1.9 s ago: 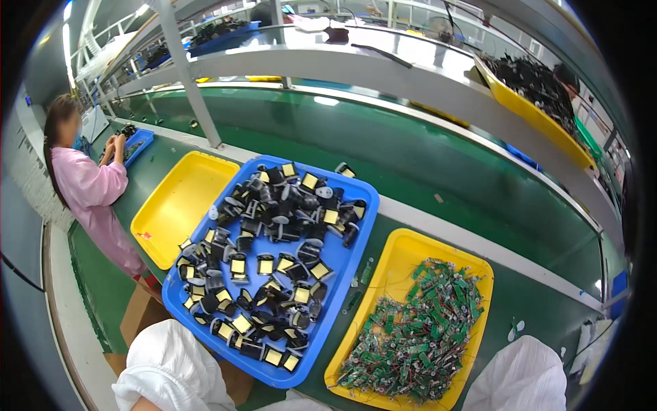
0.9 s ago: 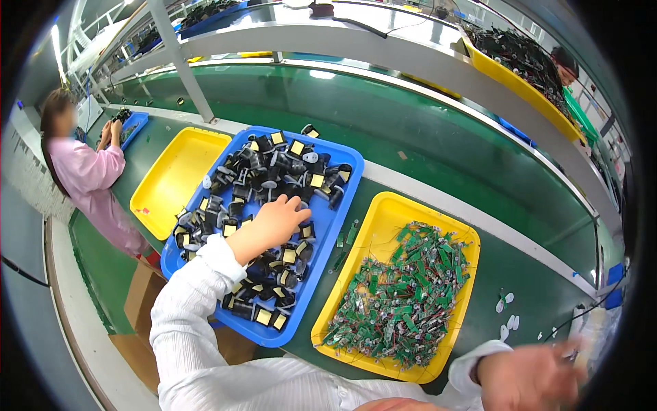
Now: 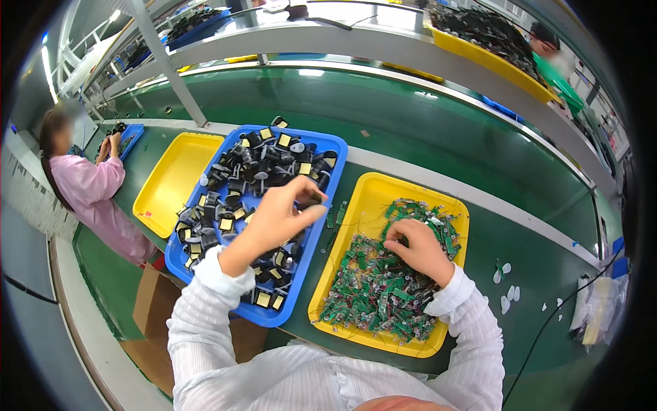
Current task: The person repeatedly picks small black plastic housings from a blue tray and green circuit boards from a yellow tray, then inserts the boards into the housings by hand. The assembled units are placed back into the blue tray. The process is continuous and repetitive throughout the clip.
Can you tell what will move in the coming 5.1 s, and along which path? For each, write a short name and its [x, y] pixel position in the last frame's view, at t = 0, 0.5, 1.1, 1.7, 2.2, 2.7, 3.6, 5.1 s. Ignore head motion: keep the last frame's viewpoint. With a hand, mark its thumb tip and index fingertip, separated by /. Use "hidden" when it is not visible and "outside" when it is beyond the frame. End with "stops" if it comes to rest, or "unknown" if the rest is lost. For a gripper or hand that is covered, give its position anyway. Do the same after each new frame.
black plastic housing with yellow pad: [307, 198] [360, 207] [353, 223] [381, 250] [384, 227] [391, 228] [389, 229] [382, 235]
green circuit board with wires: hidden hidden hidden [402, 236] [412, 226] [416, 229] [409, 234] [404, 229]
left hand: [325, 210]/[319, 198] [381, 221]/[363, 211] [344, 216]/[344, 221] [374, 244]/[373, 241] [377, 251]/[377, 230] [384, 258]/[381, 235] [377, 260]/[387, 241] [366, 236]/[373, 222]
right hand: [386, 248]/[393, 241] [370, 246]/[376, 241] [374, 245]/[377, 233] [384, 249]/[378, 236] [400, 237]/[388, 248] [388, 249]/[392, 246] [385, 255]/[385, 255] [393, 248]/[391, 239]

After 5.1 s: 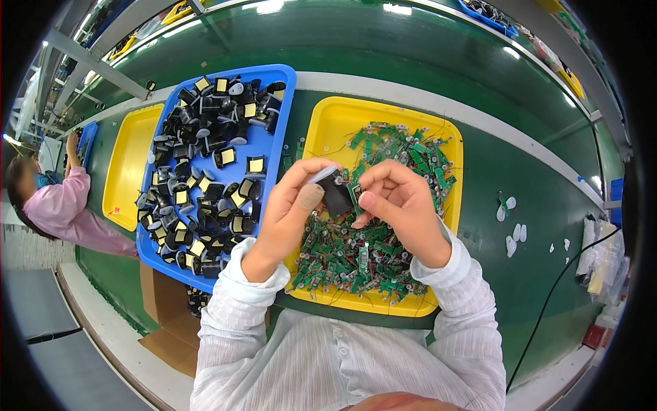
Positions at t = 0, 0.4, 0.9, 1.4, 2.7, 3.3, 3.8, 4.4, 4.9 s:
black plastic housing with yellow pad: [335, 193] [335, 194] [334, 192] [343, 201] [392, 71] [220, 67] stops
black plastic housing with yellow pad: [257, 165] [257, 165] [257, 165] [257, 165] [259, 164] [251, 151] [340, 170] [340, 172] [341, 181]
green circuit board with wires: [354, 195] [352, 198] [346, 196] [348, 213] [398, 74] [368, 76] stops
green circuit board with wires: hidden hidden hidden hidden hidden hidden [346, 186] [363, 203] [360, 214]
left hand: [321, 189]/[332, 165] [330, 194]/[336, 170] [332, 191]/[336, 170] [336, 203]/[349, 177] [262, 179]/[258, 167] [267, 143]/[266, 138] [331, 195]/[336, 170] [341, 213]/[333, 183] [333, 212]/[331, 189]
right hand: [361, 200]/[359, 186] [359, 205]/[359, 191] [355, 207]/[356, 193] [351, 224]/[356, 221] [402, 81]/[404, 78] [357, 184]/[350, 177] [345, 193]/[349, 180] [351, 205]/[359, 197] [347, 214]/[351, 208]

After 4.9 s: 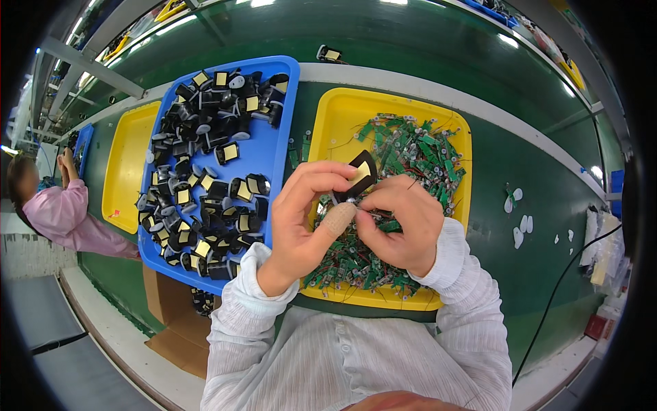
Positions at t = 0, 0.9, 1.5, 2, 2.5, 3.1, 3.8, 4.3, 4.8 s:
black plastic housing with yellow pad: [356, 177] [347, 176] [323, 181] [340, 192] [335, 196] [345, 180] [387, 61] [399, 59] [393, 58]
black plastic housing with yellow pad: [227, 152] [227, 152] [227, 152] [227, 152] [227, 152] [227, 152] [227, 152] [224, 147] [247, 137]
green circuit board with wires: [376, 211] [354, 192] [352, 187] [360, 190] [354, 196] [352, 195] [391, 64] stops
left hand: [348, 209]/[345, 185] [335, 195]/[337, 179] [326, 193]/[325, 160] [333, 189]/[341, 170] [345, 200]/[337, 170] [353, 201]/[347, 146] [240, 154]/[223, 146] [231, 164]/[221, 152] [276, 145]/[262, 127]
right hand: [361, 210]/[367, 205] [355, 204]/[356, 189] [362, 206]/[359, 188] [369, 194]/[369, 182] [365, 201]/[367, 190] [362, 203]/[363, 196] [397, 70]/[400, 69] [405, 80]/[399, 70] [395, 115]/[396, 110]

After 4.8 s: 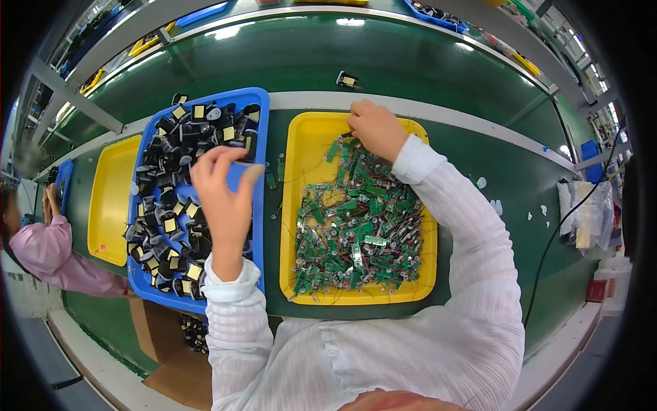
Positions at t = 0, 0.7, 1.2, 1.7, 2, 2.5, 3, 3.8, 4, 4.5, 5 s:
black plastic housing with yellow pad: [228, 162] [314, 179] [316, 180] [309, 178] [310, 177] [315, 178] [311, 182] [317, 182] [315, 183] [316, 203] [317, 205]
green circuit board with wires: [350, 137] [360, 181] [348, 186] [344, 196] [340, 196] [341, 201] [324, 206] [324, 204] [329, 200] [335, 201] [331, 205]
left hand: [253, 168]/[240, 153] [322, 205]/[314, 183] [325, 208]/[316, 187] [323, 209]/[310, 185] [324, 213]/[309, 185] [320, 210]/[312, 190] [311, 207]/[306, 191] [310, 203]/[310, 188] [319, 207]/[310, 180] [319, 211]/[318, 183] [322, 212]/[318, 183]
right hand: [355, 132]/[355, 127] [348, 183]/[355, 169] [337, 201]/[340, 188] [337, 205]/[332, 196] [332, 209]/[328, 198] [330, 215]/[330, 207] [329, 214]/[325, 205] [334, 207]/[321, 210] [337, 209]/[331, 203] [344, 208]/[344, 203] [339, 209]/[337, 203]

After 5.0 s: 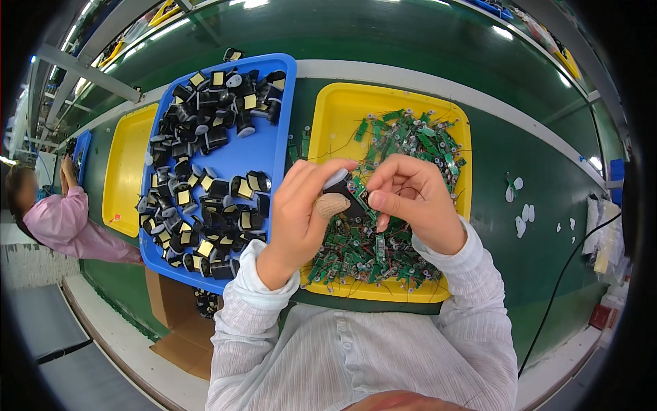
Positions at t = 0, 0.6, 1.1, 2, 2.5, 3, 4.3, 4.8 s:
black plastic housing with yellow pad: [345, 195] [342, 192] [345, 181] [336, 177] [396, 54] [377, 56] stops
black plastic housing with yellow pad: [259, 182] [259, 182] [259, 182] [259, 182] [252, 177] [255, 144] [355, 161] [356, 171]
green circuit board with wires: [361, 197] [354, 197] [354, 194] [351, 189] [399, 58] [376, 61] stops
green circuit board with wires: hidden hidden hidden hidden hidden [414, 143] [387, 166] [381, 172]
left hand: [349, 198]/[348, 165] [343, 196]/[342, 161] [351, 196]/[346, 146] [346, 196]/[344, 155] [258, 185]/[238, 181] [259, 162]/[243, 149] [345, 191]/[347, 178] [346, 193]/[346, 170]
right hand: [370, 198]/[368, 191] [361, 199]/[358, 203] [358, 194]/[360, 194] [362, 194]/[361, 185] [404, 59]/[405, 56] [411, 156]/[411, 141] [400, 169]/[377, 180] [390, 173]/[381, 189]

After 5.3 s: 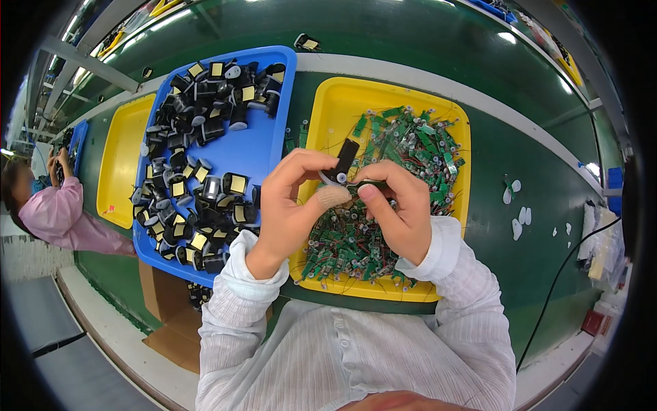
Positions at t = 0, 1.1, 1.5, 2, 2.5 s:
green circuit board with wires: [368, 185] [361, 186] [365, 192] [357, 200] [351, 190]
left hand: [346, 197]/[336, 164] [348, 195]/[337, 165] [345, 194]/[335, 168] [333, 190]/[329, 173] [334, 188]/[332, 167]
right hand: [362, 191]/[358, 182] [365, 192]/[361, 182] [356, 200]/[358, 180] [347, 207]/[348, 189] [349, 198]/[349, 182]

